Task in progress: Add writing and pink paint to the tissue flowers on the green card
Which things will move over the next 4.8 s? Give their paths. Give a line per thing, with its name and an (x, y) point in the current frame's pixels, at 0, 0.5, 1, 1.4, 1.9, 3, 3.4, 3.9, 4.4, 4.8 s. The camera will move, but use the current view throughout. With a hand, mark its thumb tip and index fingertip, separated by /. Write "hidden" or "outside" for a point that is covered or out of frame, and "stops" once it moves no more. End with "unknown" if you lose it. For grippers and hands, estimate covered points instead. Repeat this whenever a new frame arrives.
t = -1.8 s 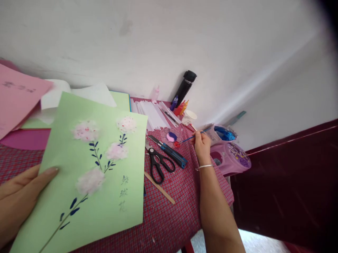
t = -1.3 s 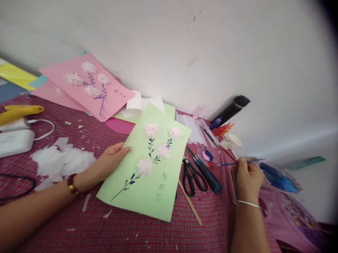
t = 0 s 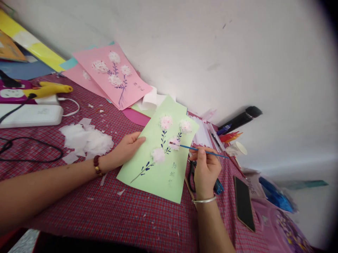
thin blue paintbrush: (199, 150) (198, 149) (199, 148) (204, 148) (197, 150) (210, 153) (212, 152) (204, 151) (222, 151) (243, 169)
right hand: (201, 148)/(196, 152) (200, 148)/(196, 150) (205, 148)/(201, 150) (209, 148)/(204, 149) (202, 149)/(197, 152) (214, 152)/(209, 153) (215, 151)/(210, 153) (212, 150)/(208, 152) (231, 152)/(225, 154) (255, 169)/(248, 170)

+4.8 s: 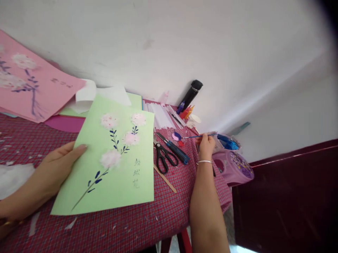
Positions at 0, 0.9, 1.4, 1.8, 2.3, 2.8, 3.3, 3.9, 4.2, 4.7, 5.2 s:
thin blue paintbrush: (199, 136) (186, 132) (159, 137) (159, 135) (162, 133) (159, 134) (161, 135) (158, 137) (157, 137) (156, 139) (159, 137)
left hand: (91, 150)/(94, 144) (93, 149)/(97, 147) (93, 150)/(98, 149) (93, 150)/(99, 149) (93, 151)/(98, 150) (93, 151)/(98, 149) (92, 148)/(96, 147) (92, 148)/(97, 146) (91, 148)/(97, 146) (92, 148)/(98, 149) (92, 148)/(98, 146)
right hand: (205, 133)/(202, 136) (189, 129)/(187, 133) (165, 132)/(163, 136) (165, 132)/(162, 135) (166, 130)/(164, 134) (164, 129)/(162, 133) (168, 130)/(166, 134) (164, 132)/(162, 136) (163, 134)/(159, 137) (156, 138)/(151, 141) (165, 134)/(162, 137)

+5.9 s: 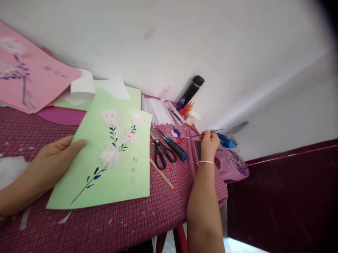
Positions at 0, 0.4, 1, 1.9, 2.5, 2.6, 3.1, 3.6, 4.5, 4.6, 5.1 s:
green card with tissue flowers: (110, 152) (109, 152) (112, 152) (112, 153) (114, 151) (113, 149) (111, 151) (106, 154) (109, 158) (108, 159) (109, 156)
thin blue paintbrush: (201, 134) (195, 134) (164, 132) (158, 134) (165, 133) (168, 132) (139, 144) (190, 130) (200, 137) (198, 137) (153, 142)
left hand: (89, 144)/(90, 141) (91, 143)/(93, 141) (86, 142)/(91, 141) (86, 142)/(92, 140) (85, 142)/(93, 140) (86, 142)/(93, 140) (87, 142)/(94, 140) (87, 147)/(92, 138) (93, 146)/(98, 143) stops
right hand: (207, 130)/(202, 134) (201, 130)/(197, 136) (170, 130)/(169, 132) (166, 130)/(165, 133) (170, 131)/(168, 132) (173, 130)/(172, 132) (145, 141)/(143, 143) (196, 127)/(192, 131) (202, 135)/(199, 136) (202, 135)/(200, 137) (162, 136)/(160, 140)

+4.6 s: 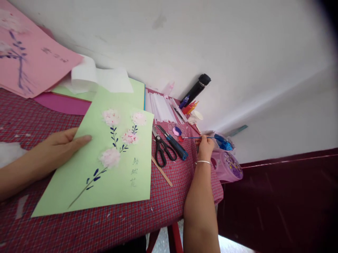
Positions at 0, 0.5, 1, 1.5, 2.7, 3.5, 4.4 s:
green card with tissue flowers: (108, 153) (110, 150) (110, 146) (107, 149) (110, 144) stops
thin blue paintbrush: (200, 137) (157, 139) (148, 142) (140, 145) (145, 141) (146, 145) (149, 145)
right hand: (204, 136)/(202, 137) (167, 134)/(163, 137) (153, 136)/(152, 139) (143, 143)/(141, 145) (151, 137)/(149, 141) (153, 140)/(149, 143) (156, 140)/(152, 144)

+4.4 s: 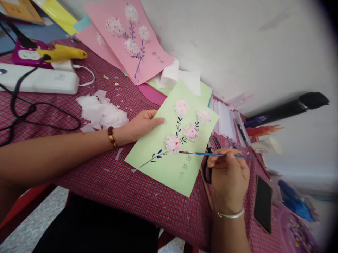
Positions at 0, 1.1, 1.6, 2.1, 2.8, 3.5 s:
thin blue paintbrush: (217, 155) (218, 155) (216, 155) (209, 152) stops
right hand: (228, 153)/(221, 155) (232, 154)/(225, 157) (225, 151)/(218, 154) (219, 151)/(211, 153) (217, 151)/(209, 153) (216, 152)/(208, 154)

